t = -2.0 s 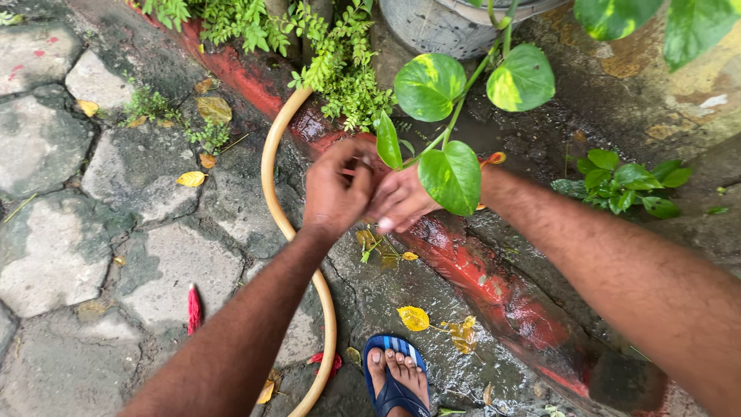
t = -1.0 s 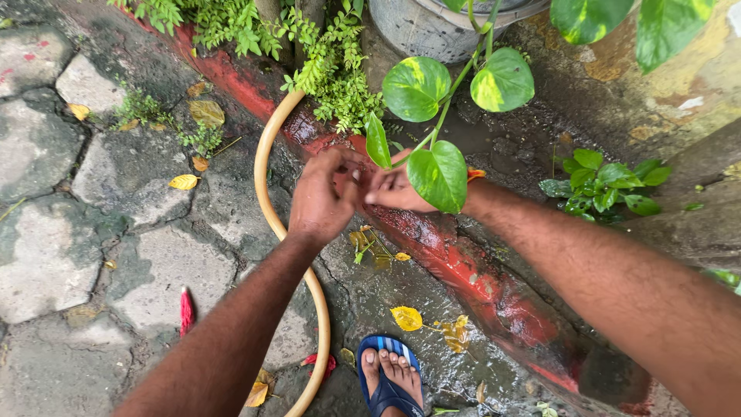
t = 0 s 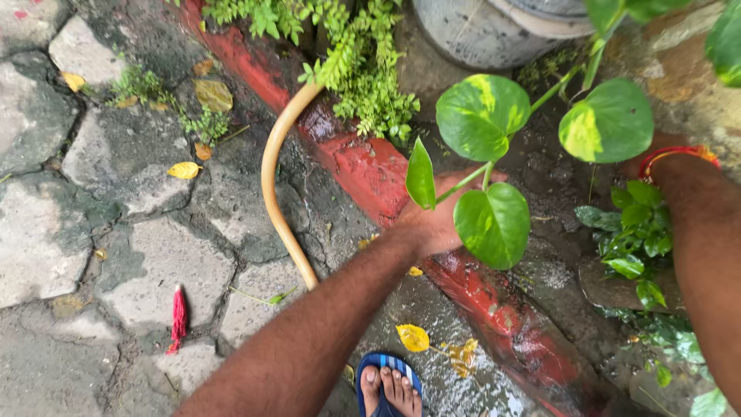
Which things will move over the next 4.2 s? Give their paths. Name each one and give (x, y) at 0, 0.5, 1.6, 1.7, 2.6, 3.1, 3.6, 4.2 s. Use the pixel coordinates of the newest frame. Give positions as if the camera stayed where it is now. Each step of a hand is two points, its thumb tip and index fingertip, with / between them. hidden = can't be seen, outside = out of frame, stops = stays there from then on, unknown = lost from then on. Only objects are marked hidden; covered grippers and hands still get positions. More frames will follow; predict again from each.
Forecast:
tan garden hose: (270, 162) (270, 162) (270, 162) (270, 162) (270, 162) (270, 162) (270, 162) (267, 109)
left hand: (501, 218)/(499, 181) (490, 217)/(492, 178) (470, 204)/(471, 172) (470, 211)/(474, 178) (359, 177)/(370, 150) (301, 184)/(299, 156) (287, 151)/(282, 138) (279, 128)/(248, 108)
right hand: (613, 162)/(619, 150) (617, 165)/(634, 158) (605, 162)/(626, 147) (603, 167)/(625, 149) (398, 200)/(402, 194) (339, 193)/(327, 185) (337, 163)/(320, 150) (337, 161)/(325, 152)

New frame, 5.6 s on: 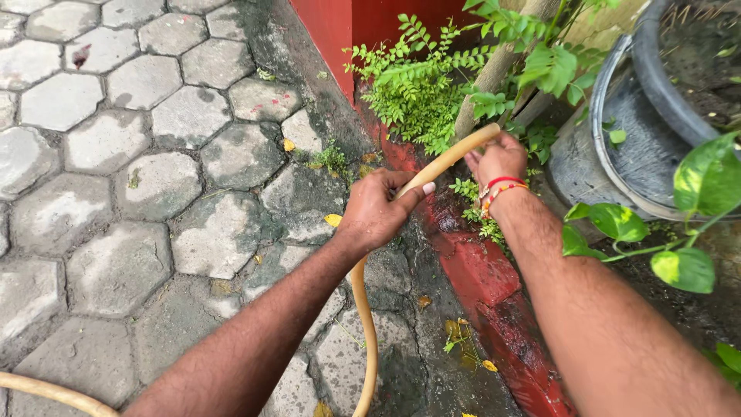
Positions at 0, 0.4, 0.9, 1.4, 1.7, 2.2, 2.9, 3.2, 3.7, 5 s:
tan garden hose: (415, 185) (407, 169) (441, 119) (525, 123) (538, 80) (564, 45) (578, 53) (584, 52) (571, 58) (595, 49)
left hand: (431, 192)/(409, 193) (419, 177)/(405, 173) (452, 134)/(442, 140) (522, 142)/(484, 170) (526, 88)/(492, 131) (563, 53)/(529, 60) (562, 66)/(524, 90) (562, 68)/(525, 91) (550, 73)/(499, 108) (562, 77)/(520, 98)
right hand: (489, 138)/(485, 133) (497, 107)/(502, 99) (585, 33)/(572, 32) (635, 58)/(606, 56) (669, 29)/(630, 25) (616, 26)/(577, 17) (626, 28)/(586, 28) (629, 28)/(589, 29) (620, 38)/(586, 31) (642, 27)/(601, 28)

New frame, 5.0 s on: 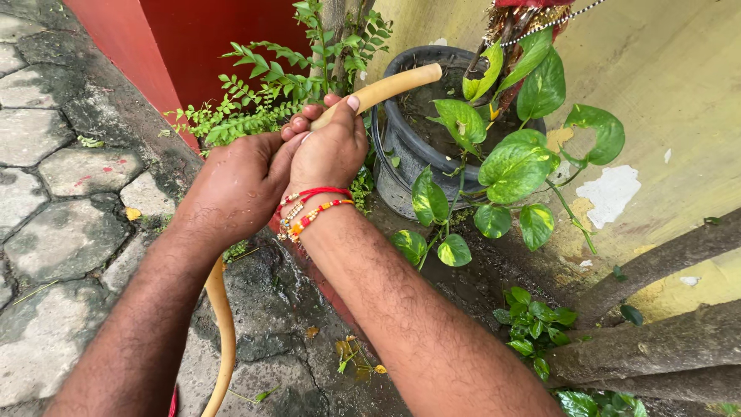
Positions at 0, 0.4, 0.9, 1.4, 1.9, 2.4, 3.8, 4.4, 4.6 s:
tan garden hose: (326, 117) (322, 111) (306, 50) outside outside outside outside outside outside
left hand: (302, 143)/(288, 160) (304, 130)/(294, 134) (299, 47)/(291, 68) outside outside/(269, 14) outside/(251, 37) outside/(284, 1) outside/(271, 16) outside/(263, 9)
right hand: (355, 98)/(330, 100) (354, 91)/(330, 92) (339, 17)/(331, 17) outside outside outside outside/(331, 17) outside/(325, 21) outside/(316, 24)

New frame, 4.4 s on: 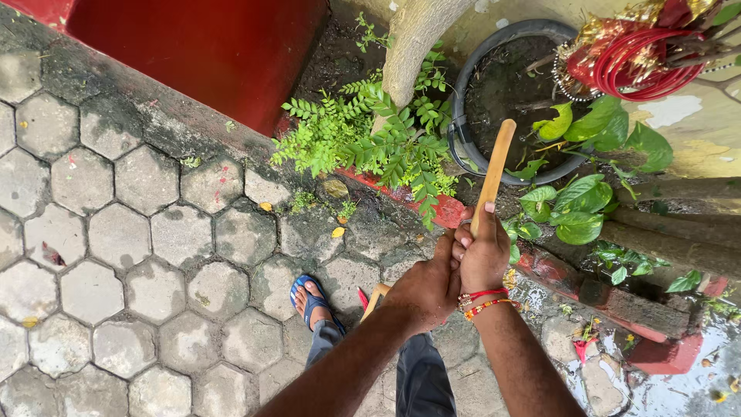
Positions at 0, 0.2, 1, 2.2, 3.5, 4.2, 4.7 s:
left hand: (460, 272)/(450, 231) (458, 272)/(451, 238) (458, 273)/(451, 240) (460, 268)/(454, 240) (461, 262)/(452, 242) (460, 264)/(449, 247) (460, 265)/(448, 248)

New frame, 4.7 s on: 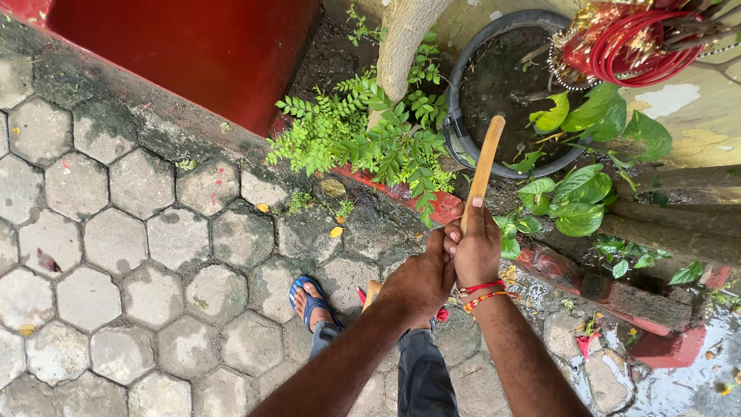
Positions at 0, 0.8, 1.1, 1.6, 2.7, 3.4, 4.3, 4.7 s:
tan garden hose: (469, 212) (456, 223) (427, 220) (405, 204) (397, 200) stops
left hand: (456, 259)/(443, 243) (454, 248)/(441, 221) (427, 235)/(426, 223) (404, 215)/(410, 211) (394, 208)/(402, 205) (399, 213)/(408, 210) stops
right hand: (481, 197)/(457, 214) (486, 195)/(453, 200) (492, 177)/(483, 170) (485, 146)/(486, 136) (494, 125)/(495, 120) (509, 128)/(512, 125) (499, 114)/(497, 112) (502, 111)/(498, 107)

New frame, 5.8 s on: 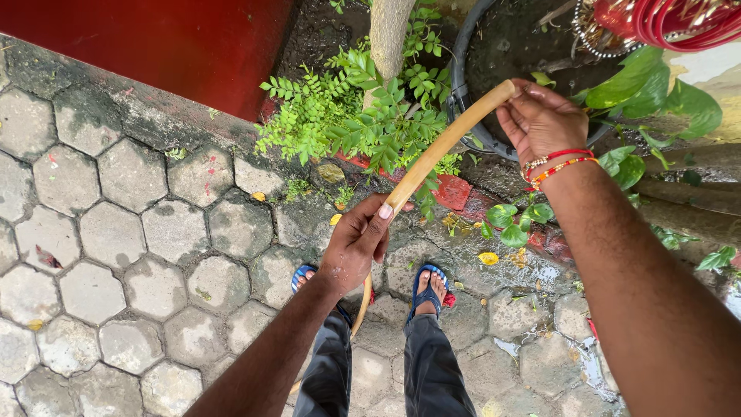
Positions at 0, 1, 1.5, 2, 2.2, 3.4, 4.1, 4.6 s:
tan garden hose: (397, 199) (398, 202) (396, 203) (387, 201) (359, 196) (261, 157) (251, 175) (227, 182)
left hand: (388, 211)/(410, 208) (385, 211)/(395, 227) (385, 212)/(392, 224) (375, 210)/(387, 226) (346, 208)/(361, 225) (260, 164)/(268, 169) (277, 146)/(261, 130) (280, 140)/(281, 125)
right hand: (517, 91)/(516, 85) (511, 123)/(512, 115) (502, 128)/(500, 117) (517, 105)/(519, 97) (527, 96)/(530, 89) (292, 131)/(297, 128) (292, 120)/(297, 119) (296, 128)/(299, 125)

